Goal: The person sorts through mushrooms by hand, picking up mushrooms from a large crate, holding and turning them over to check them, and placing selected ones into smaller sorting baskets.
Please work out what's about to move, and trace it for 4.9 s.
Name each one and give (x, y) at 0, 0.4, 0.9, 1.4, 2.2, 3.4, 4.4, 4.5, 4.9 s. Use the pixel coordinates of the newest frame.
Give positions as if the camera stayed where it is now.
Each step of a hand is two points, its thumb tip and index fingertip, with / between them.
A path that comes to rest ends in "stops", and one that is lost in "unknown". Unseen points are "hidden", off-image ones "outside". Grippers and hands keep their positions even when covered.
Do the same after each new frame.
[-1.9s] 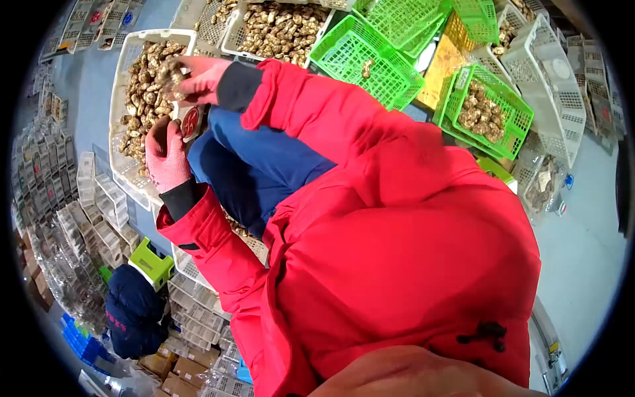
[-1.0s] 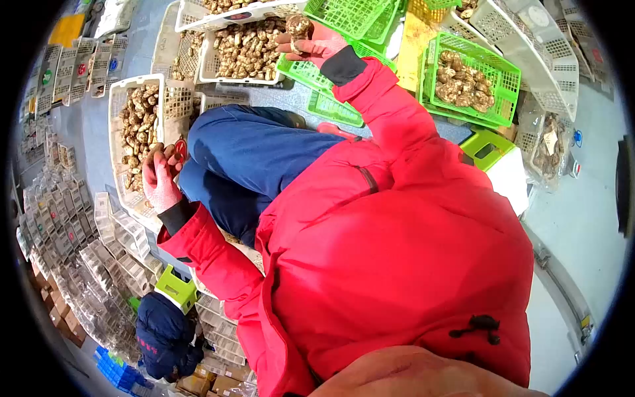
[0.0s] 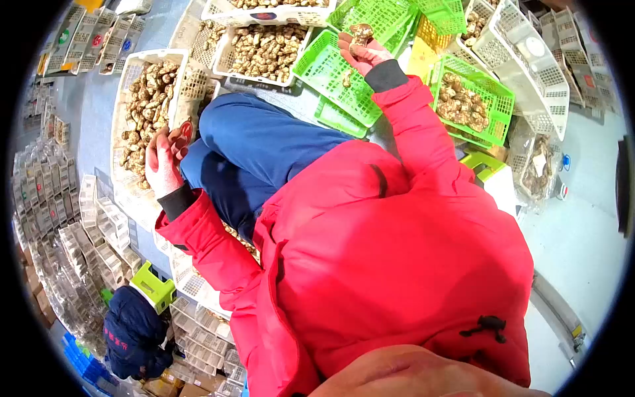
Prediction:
brown mushroom with pale stem: hidden hidden hidden hidden hidden hidden (151, 134) (145, 158) (144, 223)
left hand: (161, 141)/(162, 130) (157, 143)/(159, 132) (164, 149)/(169, 138) (149, 212)/(152, 205) (143, 189)/(148, 181) (136, 189)/(142, 179) (140, 170)/(143, 169) (145, 160)/(146, 164) (138, 227)/(144, 221)
right hand: (356, 45)/(351, 32) (349, 46)/(342, 30) (472, 78)/(461, 71) (135, 107)/(138, 106) (152, 134)/(151, 125) (160, 128)/(156, 118) (148, 136)/(148, 131) (138, 152)/(137, 147) (157, 144)/(150, 137)

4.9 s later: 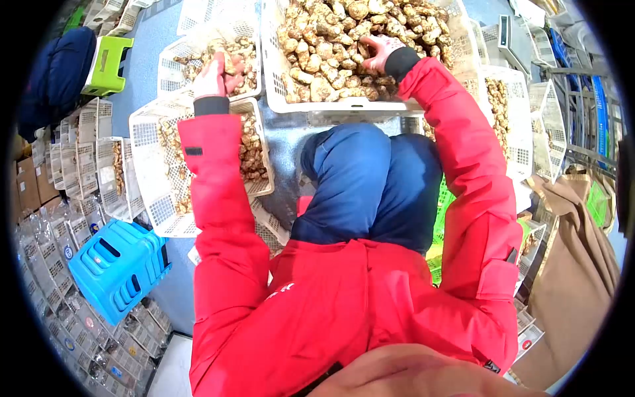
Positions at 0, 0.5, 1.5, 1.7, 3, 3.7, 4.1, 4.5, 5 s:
stubby brown mushroom: hidden hidden hidden (386, 31) (376, 73) (416, 74) (505, 118) (497, 129) hidden
left hand: (219, 54)/(226, 57) (268, 57)/(270, 51) (310, 68)/(315, 65) (302, 67)/(307, 62) (362, 73)/(360, 62) (347, 73)/(351, 70) (341, 69)/(347, 68) (338, 70)/(346, 68) (329, 67)/(333, 68)
right hand: (366, 60)/(364, 38) (394, 56)/(385, 43) (353, 24)/(364, 11) (385, 28)/(380, 16) (375, 84)/(369, 53) (420, 80)/(404, 56) (506, 117)/(505, 100) (503, 129)/(501, 111) (437, 34)/(431, 16)

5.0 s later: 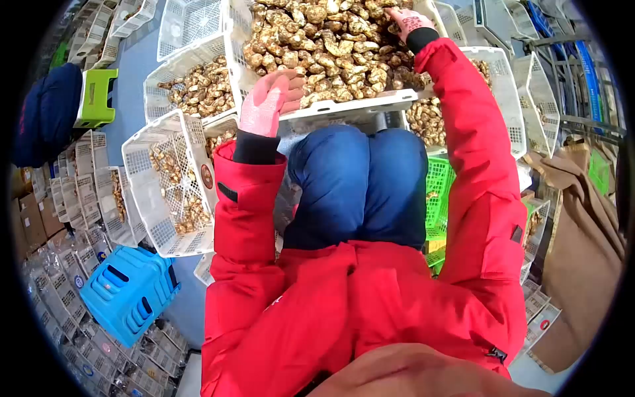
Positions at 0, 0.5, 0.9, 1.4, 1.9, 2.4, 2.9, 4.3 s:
small tan mushroom: (394, 27) (397, 35) (268, 93) hidden hidden hidden hidden hidden
long-stemmed tan mushroom: hidden hidden hidden (325, 39) (314, 65) (320, 80) (442, 69) hidden
left hand: (284, 77)/(291, 77) (311, 84)/(319, 75) (269, 93)/(282, 78) (220, 119)/(222, 103) (298, 88)/(316, 81) (305, 91)/(322, 87) (281, 88)/(302, 84) (337, 101)/(332, 72)
right hand: (400, 23)/(391, 6) (402, 43)/(387, 26) (358, 42)/(353, 31) (337, 48)/(330, 35) (343, 66)/(326, 33) (314, 72)/(300, 50) (443, 80)/(432, 51) (370, 92)/(347, 78)

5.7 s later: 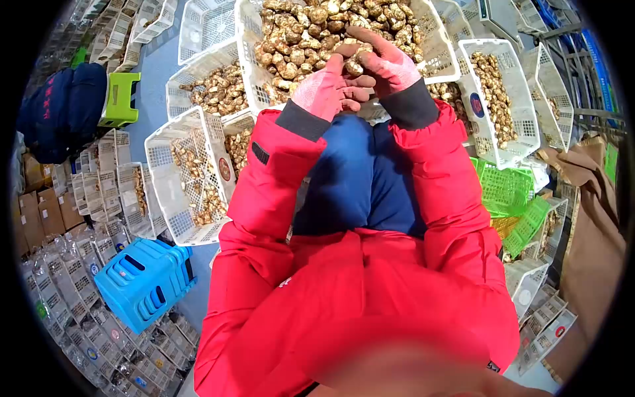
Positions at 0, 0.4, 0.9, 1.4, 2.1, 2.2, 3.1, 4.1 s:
mottled mushroom with pale stem: (357, 61) (350, 59) (334, 69) (318, 73) (288, 115) (281, 123) (276, 103) (245, 132)
left hand: (337, 53)/(358, 52) (328, 61)/(348, 58) (316, 70)/(344, 76) (302, 79)/(336, 91) (275, 101)/(293, 92) (262, 108)/(279, 95) (250, 105)/(278, 92) (225, 134)/(243, 124)
right hand: (369, 53)/(353, 34) (367, 54)/(346, 35) (350, 57)/(330, 45) (329, 68)/(316, 53) (295, 100)/(284, 78) (301, 84)/(290, 65) (280, 108)/(268, 86) (283, 102)/(274, 85)

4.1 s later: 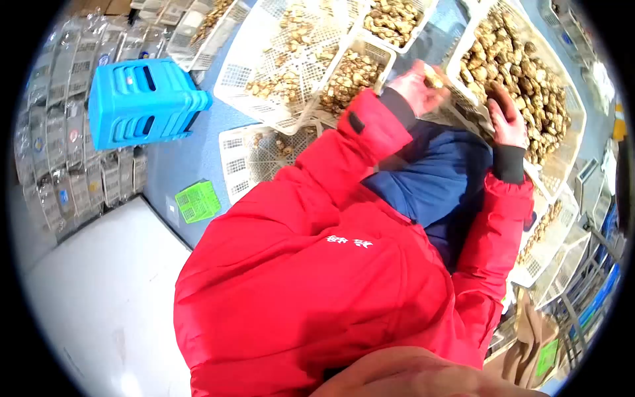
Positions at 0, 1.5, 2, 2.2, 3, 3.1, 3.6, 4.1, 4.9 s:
short mottled mushroom: hidden hidden hidden hidden hidden (295, 18) (420, 64) (463, 80) (557, 222)
left hand: (416, 60)/(436, 71) (397, 78)/(411, 82) (303, 44)/(300, 38) (282, 48)/(271, 38) (287, 29)/(282, 24) (296, 23)/(291, 19) (404, 50)/(406, 49) (448, 77)/(445, 64) (472, 94)/(473, 88)
right hand: (491, 103)/(493, 85) (497, 102)/(495, 88) (497, 100)/(497, 87) (497, 98)/(497, 86) (495, 97)/(496, 87) (495, 95)/(496, 86) (429, 78)/(434, 48) (472, 93)/(461, 69) (556, 225)/(562, 217)

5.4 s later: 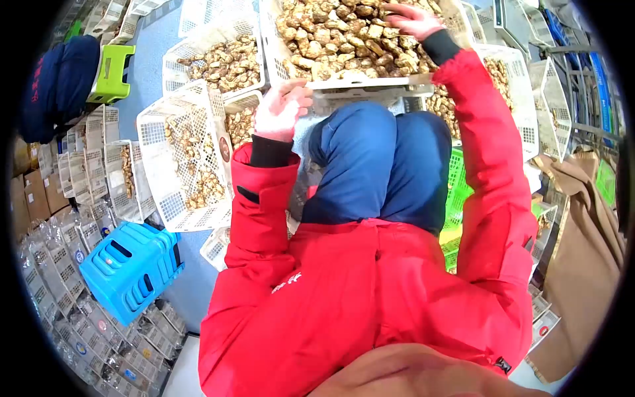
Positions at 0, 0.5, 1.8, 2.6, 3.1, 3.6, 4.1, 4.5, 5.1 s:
thick-stemmed tan mushroom: hidden (368, 14) (485, 81) (476, 82) (457, 64) (337, 60) (326, 68) (326, 63) (316, 69)
left hand: (298, 90)/(302, 82) (309, 84)/(314, 78) (327, 82)/(328, 75) (330, 82)/(330, 74) (337, 78)/(339, 65) (298, 74)/(312, 46) (282, 70)/(300, 42) (270, 73)/(293, 42) (260, 75)/(288, 48)
right hand: (395, 21)/(387, 10) (382, 16)/(366, 2) (495, 85)/(482, 67) (480, 89)/(474, 70) (462, 73)/(452, 52) (349, 50)/(338, 36) (330, 64)/(325, 49) (320, 71)/(320, 51) (331, 65)/(318, 51)

